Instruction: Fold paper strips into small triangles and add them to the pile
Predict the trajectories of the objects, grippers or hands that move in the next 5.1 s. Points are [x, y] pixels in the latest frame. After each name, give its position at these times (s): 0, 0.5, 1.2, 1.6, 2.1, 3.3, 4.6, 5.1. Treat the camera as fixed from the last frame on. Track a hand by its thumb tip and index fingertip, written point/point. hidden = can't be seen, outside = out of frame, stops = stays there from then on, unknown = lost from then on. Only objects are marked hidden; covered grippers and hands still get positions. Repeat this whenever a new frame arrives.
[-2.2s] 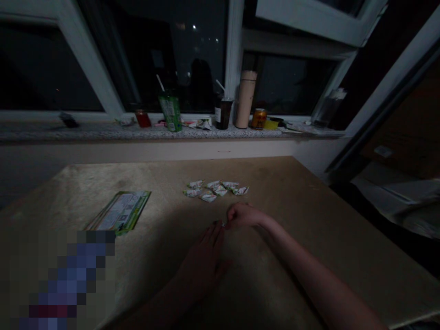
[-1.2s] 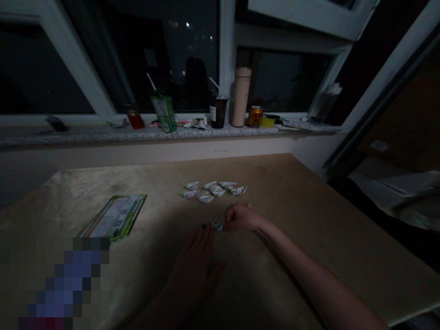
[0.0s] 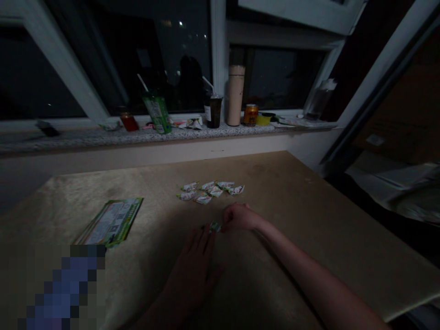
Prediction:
left hand: [221, 265]/[216, 234] [220, 266]/[220, 231] [223, 267]/[221, 233] [221, 263]/[220, 233] [212, 238]/[217, 229] [210, 227]/[212, 219] [209, 227]/[212, 223] [206, 235]/[213, 224]
right hand: [222, 232]/[226, 226] [222, 232]/[227, 223] [226, 230]/[227, 224] [226, 229]/[227, 224] [225, 231]/[222, 226] [215, 227]/[211, 222] [212, 232]/[212, 223] [218, 231]/[210, 224]

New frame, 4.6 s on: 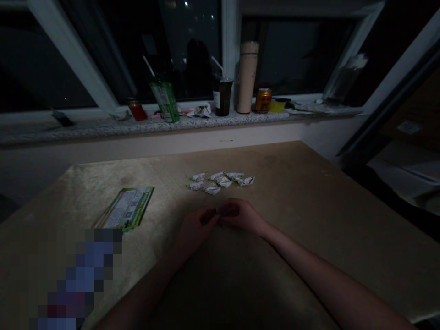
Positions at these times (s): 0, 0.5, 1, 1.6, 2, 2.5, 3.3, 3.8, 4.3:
left hand: [217, 217]/[220, 213] [215, 224]/[222, 214] [215, 227]/[224, 218] [212, 232]/[220, 226] [218, 252]/[221, 225] [220, 263]/[225, 230] [220, 282]/[222, 231] [222, 287]/[224, 231] unknown
right hand: [221, 222]/[221, 213] [226, 221]/[218, 214] [232, 223]/[220, 223] [228, 233]/[218, 226] [228, 240]/[219, 229] [229, 233]/[219, 228] [223, 235]/[216, 224] [225, 236]/[218, 230] [228, 233]/[219, 229]

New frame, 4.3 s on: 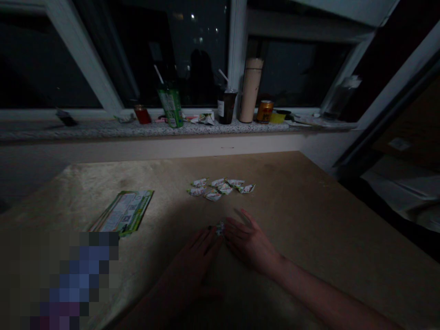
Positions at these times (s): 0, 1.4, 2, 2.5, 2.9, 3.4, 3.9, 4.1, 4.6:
right hand: [229, 241]/[220, 236] [226, 239]/[217, 231] [227, 239]/[218, 232] [227, 240]/[218, 232] [231, 247]/[220, 230] [232, 239]/[223, 232] [226, 233]/[221, 226] [227, 233]/[220, 220] [226, 232]/[220, 222]

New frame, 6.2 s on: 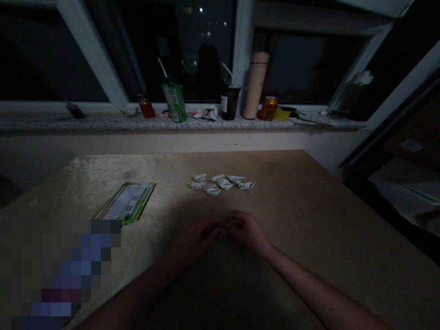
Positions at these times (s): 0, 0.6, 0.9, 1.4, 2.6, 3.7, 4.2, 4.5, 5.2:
left hand: [217, 229]/[221, 225] [216, 232]/[222, 227] [216, 232]/[222, 228] [215, 231]/[220, 229] [214, 221]/[214, 221] [209, 218]/[216, 221] [222, 233]/[219, 224] [222, 231]/[218, 226] [220, 230]/[219, 225]
right hand: [224, 225]/[221, 225] [226, 229]/[221, 227] [225, 230]/[220, 227] [225, 230]/[219, 230] [224, 220]/[222, 220] [232, 223]/[222, 226] [223, 232]/[219, 226] stops

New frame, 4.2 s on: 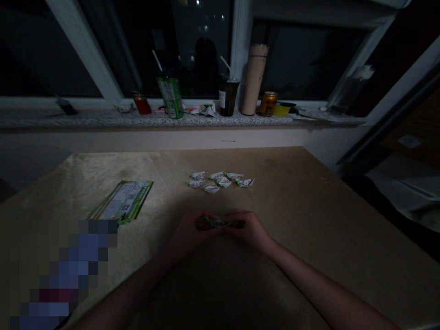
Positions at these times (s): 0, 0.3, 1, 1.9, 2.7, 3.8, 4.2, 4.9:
left hand: [221, 231]/[218, 222] [221, 229]/[217, 224] [219, 229]/[218, 223] [218, 223]/[214, 212] [221, 229]/[220, 222] [220, 227]/[217, 237] [218, 225]/[214, 239] [217, 224]/[214, 238]
right hand: [222, 230]/[218, 224] [221, 232]/[221, 228] [224, 230]/[220, 228] [220, 226]/[221, 226] [219, 226]/[223, 229] [219, 228]/[222, 231] [216, 227]/[225, 239] [219, 224]/[228, 236]

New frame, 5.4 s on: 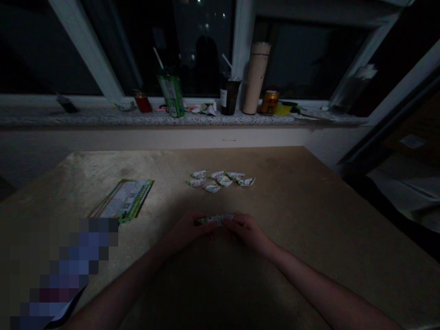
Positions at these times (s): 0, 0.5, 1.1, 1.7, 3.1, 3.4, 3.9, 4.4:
folded green and white paper: [218, 220] [215, 222] [220, 217] [220, 210] [219, 217] [218, 215] stops
left hand: [217, 225]/[216, 232] [219, 227]/[216, 239] [211, 213]/[216, 229] [204, 207]/[215, 217] [210, 210]/[215, 208] [208, 207]/[215, 207] [208, 208]/[216, 210] [212, 212]/[218, 209]
right hand: [224, 220]/[226, 236] [225, 218]/[230, 235] [230, 211]/[232, 228] [237, 206]/[231, 210] [229, 211]/[228, 223] [231, 209]/[229, 220] stops

